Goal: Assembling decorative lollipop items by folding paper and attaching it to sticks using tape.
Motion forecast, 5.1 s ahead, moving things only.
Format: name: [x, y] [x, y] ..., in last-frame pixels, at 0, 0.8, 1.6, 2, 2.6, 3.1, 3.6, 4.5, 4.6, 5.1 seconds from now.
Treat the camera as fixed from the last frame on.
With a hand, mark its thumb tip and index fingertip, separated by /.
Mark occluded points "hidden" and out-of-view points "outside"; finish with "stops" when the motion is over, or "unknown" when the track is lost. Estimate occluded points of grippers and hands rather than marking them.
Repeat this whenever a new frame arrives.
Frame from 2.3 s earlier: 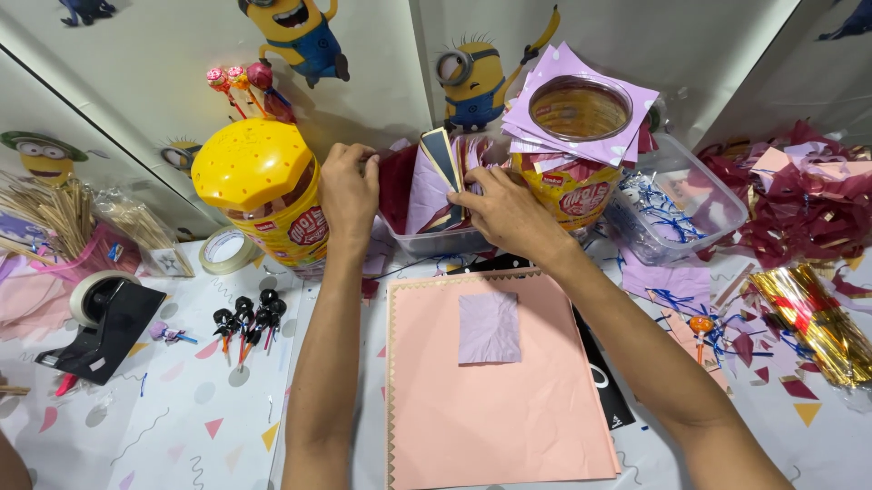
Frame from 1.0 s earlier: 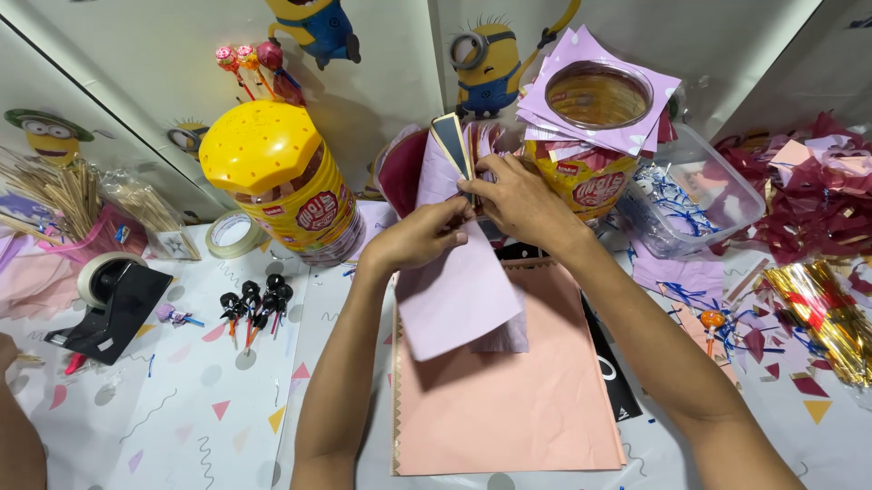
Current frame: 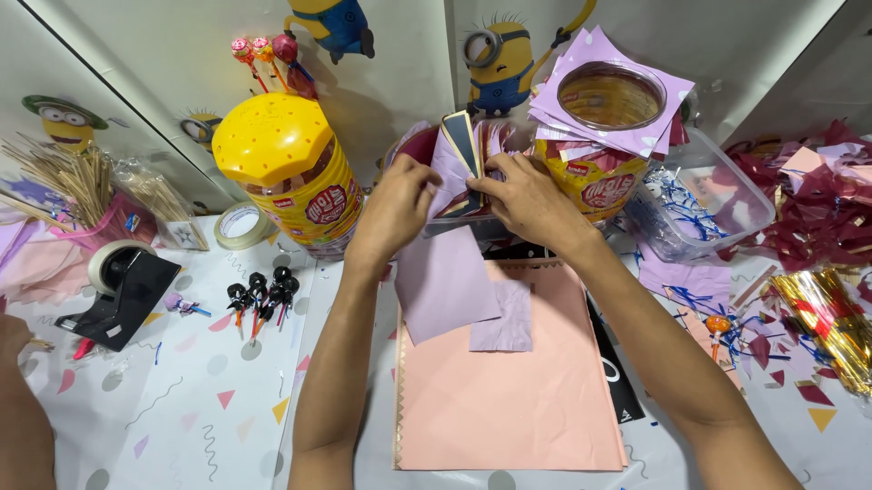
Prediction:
navy paper with gold border: [462, 144] [462, 144] [462, 144] [462, 144] [462, 144] [462, 144] [456, 147] [429, 148] [420, 136] [414, 144]
left hand: [433, 189]/[442, 183] [446, 222]/[442, 201] [456, 240]/[447, 201] [478, 255]/[467, 214] [453, 207]/[429, 183] [472, 223]/[449, 188] [465, 210]/[433, 153] [443, 185]/[420, 160] [424, 177]/[410, 154] [382, 174]/[410, 157]

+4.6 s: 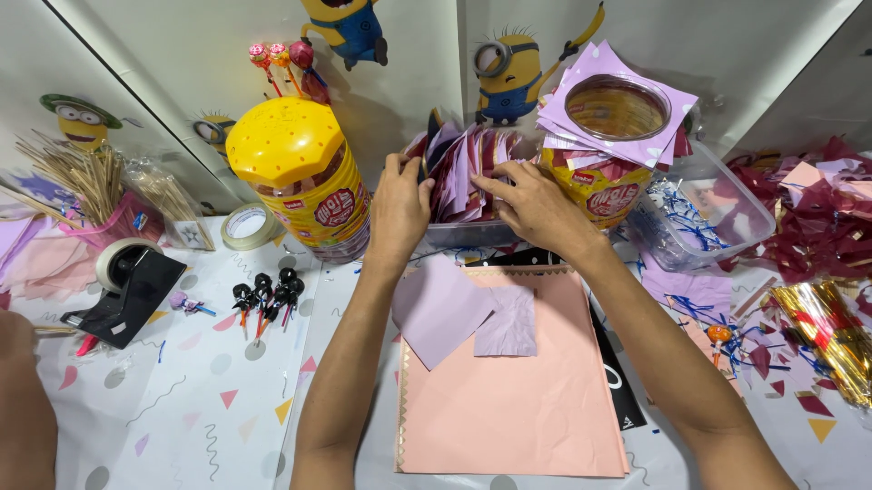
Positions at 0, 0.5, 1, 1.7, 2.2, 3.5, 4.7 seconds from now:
navy paper with gold border: [429, 143] [423, 150] [411, 135] stops
left hand: [432, 183]/[419, 160] [390, 180]/[419, 163] [422, 194]/[414, 175] [468, 247]/[465, 205] [466, 246]/[471, 208] [467, 233]/[466, 194] [430, 188]/[415, 180]
right hand: [499, 203]/[473, 181] [498, 203]/[482, 189] [498, 204]/[482, 190] [499, 204]/[483, 188] [499, 204]/[477, 181] [501, 204]/[472, 173] [499, 204]/[488, 200]

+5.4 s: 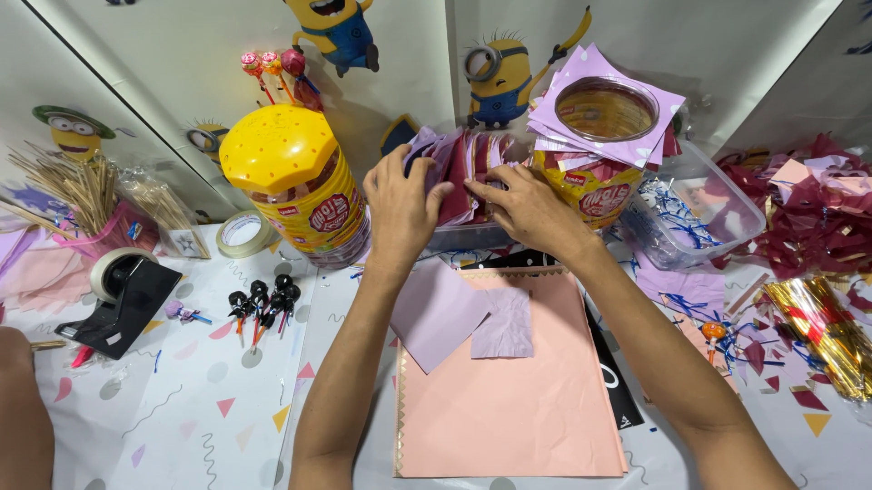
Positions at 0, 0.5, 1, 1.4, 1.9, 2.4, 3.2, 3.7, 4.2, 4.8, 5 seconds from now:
left hand: [450, 184]/[430, 167] [415, 186]/[416, 184] [428, 199]/[412, 177] [422, 193]/[413, 188] [465, 212]/[447, 199] [459, 209]/[446, 205] [430, 199]/[432, 173] [448, 207]/[442, 203] [450, 202]/[452, 195] [448, 200]/[439, 188] [431, 191]/[425, 183]

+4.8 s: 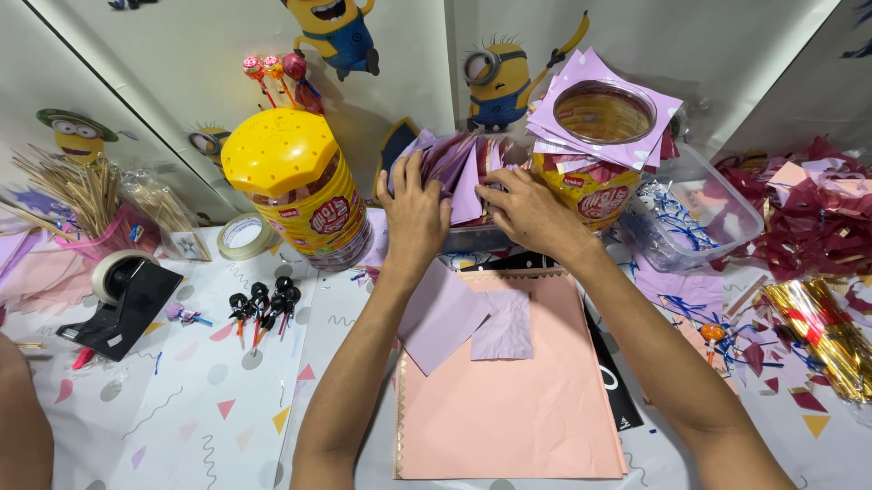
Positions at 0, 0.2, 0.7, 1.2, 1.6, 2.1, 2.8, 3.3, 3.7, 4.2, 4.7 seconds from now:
left hand: [448, 202]/[439, 190] [430, 194]/[425, 185] [469, 213]/[435, 189] [452, 204]/[435, 191] [441, 194]/[429, 185] [459, 204]/[449, 189] [446, 195]/[436, 187] [429, 203]/[423, 186] [440, 202]/[423, 180] [460, 218]/[444, 196] [459, 219]/[448, 193]
right hand: [494, 206]/[473, 191] [492, 209]/[474, 194] [492, 207]/[470, 187] [493, 208]/[470, 191] [491, 208]/[471, 192] [492, 208]/[474, 197] [492, 209]/[472, 181] [492, 209]/[475, 191] [492, 208]/[470, 190] [490, 209]/[465, 182] [492, 209]/[465, 172]

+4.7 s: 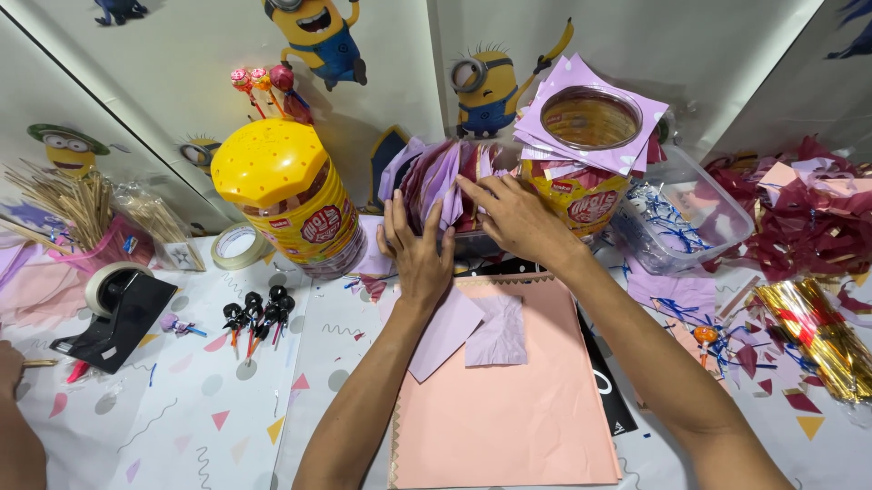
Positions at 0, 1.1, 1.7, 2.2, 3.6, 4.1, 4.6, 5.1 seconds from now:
left hand: [451, 227]/[439, 200] [434, 223]/[433, 225] [435, 225]/[432, 222] [431, 223]/[415, 209] [423, 219]/[418, 219] [423, 219]/[420, 219] [438, 223]/[430, 221] [436, 222]/[423, 217]
right hand: [484, 216]/[455, 180] [484, 216]/[452, 193] [484, 218]/[465, 212] [481, 217]/[464, 208] [484, 216]/[450, 189] [488, 219]/[456, 206] [487, 217]/[453, 197] [484, 217]/[458, 203]

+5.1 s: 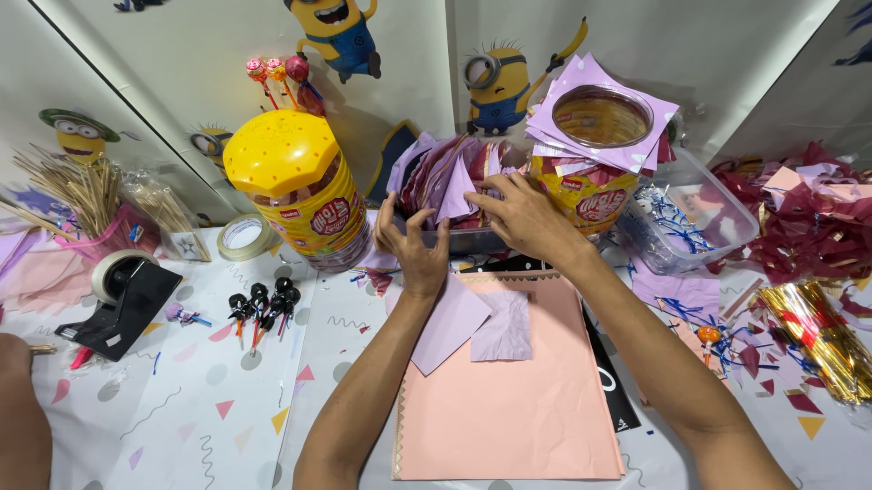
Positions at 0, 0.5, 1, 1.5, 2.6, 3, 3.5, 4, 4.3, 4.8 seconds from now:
left hand: [444, 216]/[431, 211] [447, 215]/[436, 205] [437, 212]/[429, 216] [439, 209]/[428, 216] [427, 214]/[417, 209] [476, 232]/[465, 208] [475, 231]/[477, 215] [468, 225]/[443, 194] [449, 219]/[443, 206] [449, 221]/[446, 207]
right hand: [492, 212]/[467, 198] [492, 213]/[466, 195] [494, 212]/[465, 195] [493, 212]/[466, 192] [493, 222]/[479, 210] [490, 221]/[477, 196] [492, 217]/[484, 181] [490, 219]/[489, 197] [488, 219]/[475, 188] [486, 218]/[477, 193]

